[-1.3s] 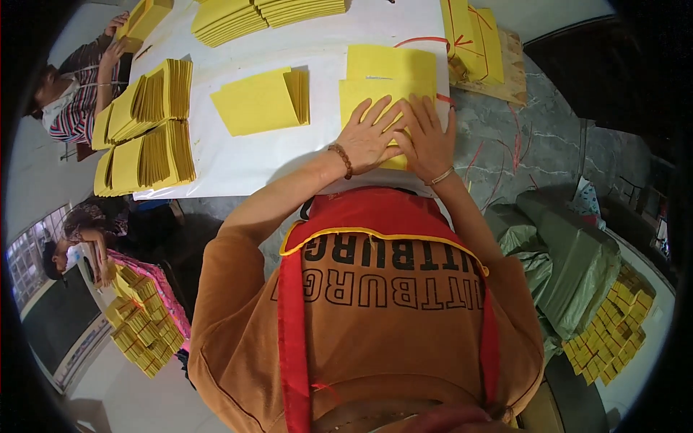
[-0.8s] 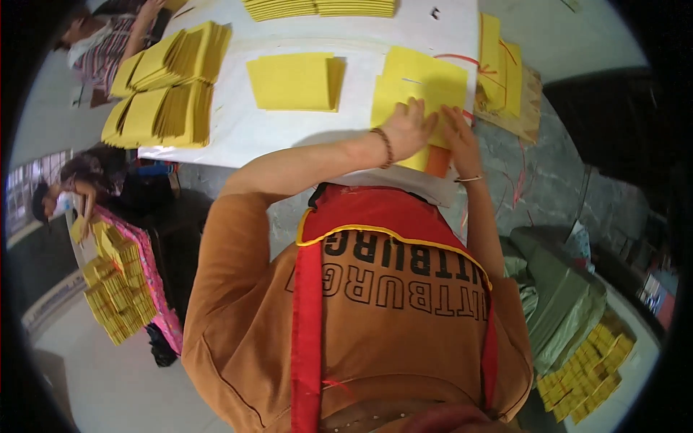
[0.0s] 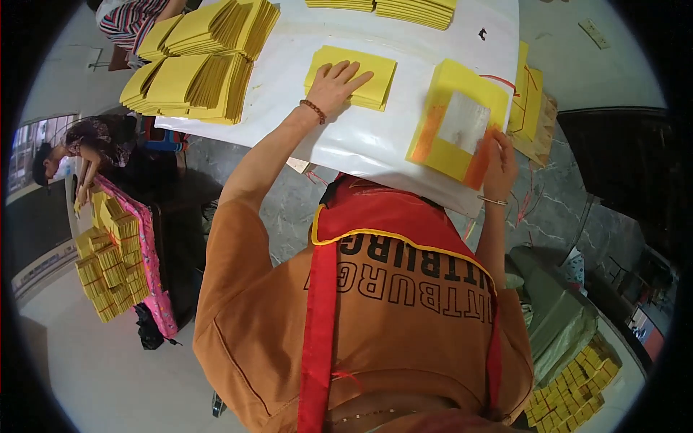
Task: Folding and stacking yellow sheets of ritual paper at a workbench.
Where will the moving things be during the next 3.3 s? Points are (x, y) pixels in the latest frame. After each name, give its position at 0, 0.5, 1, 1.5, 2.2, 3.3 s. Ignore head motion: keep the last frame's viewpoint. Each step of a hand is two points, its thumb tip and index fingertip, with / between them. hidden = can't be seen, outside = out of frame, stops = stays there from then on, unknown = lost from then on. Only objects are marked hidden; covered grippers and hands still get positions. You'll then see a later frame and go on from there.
small stack of folded yellow paper: (351, 82) (357, 77) (355, 76) (351, 85) (346, 80) (345, 69)
left hand: (345, 93)/(372, 73) (348, 88)/(332, 58) (340, 82)/(328, 71) (332, 101)/(319, 50) (320, 76)/(314, 57) (361, 69)/(363, 46)
right hand: (495, 142)/(495, 131) (381, 94)/(392, 82) (382, 100)/(401, 82) (368, 116)/(408, 82) (367, 98)/(376, 85) (368, 85)/(395, 72)

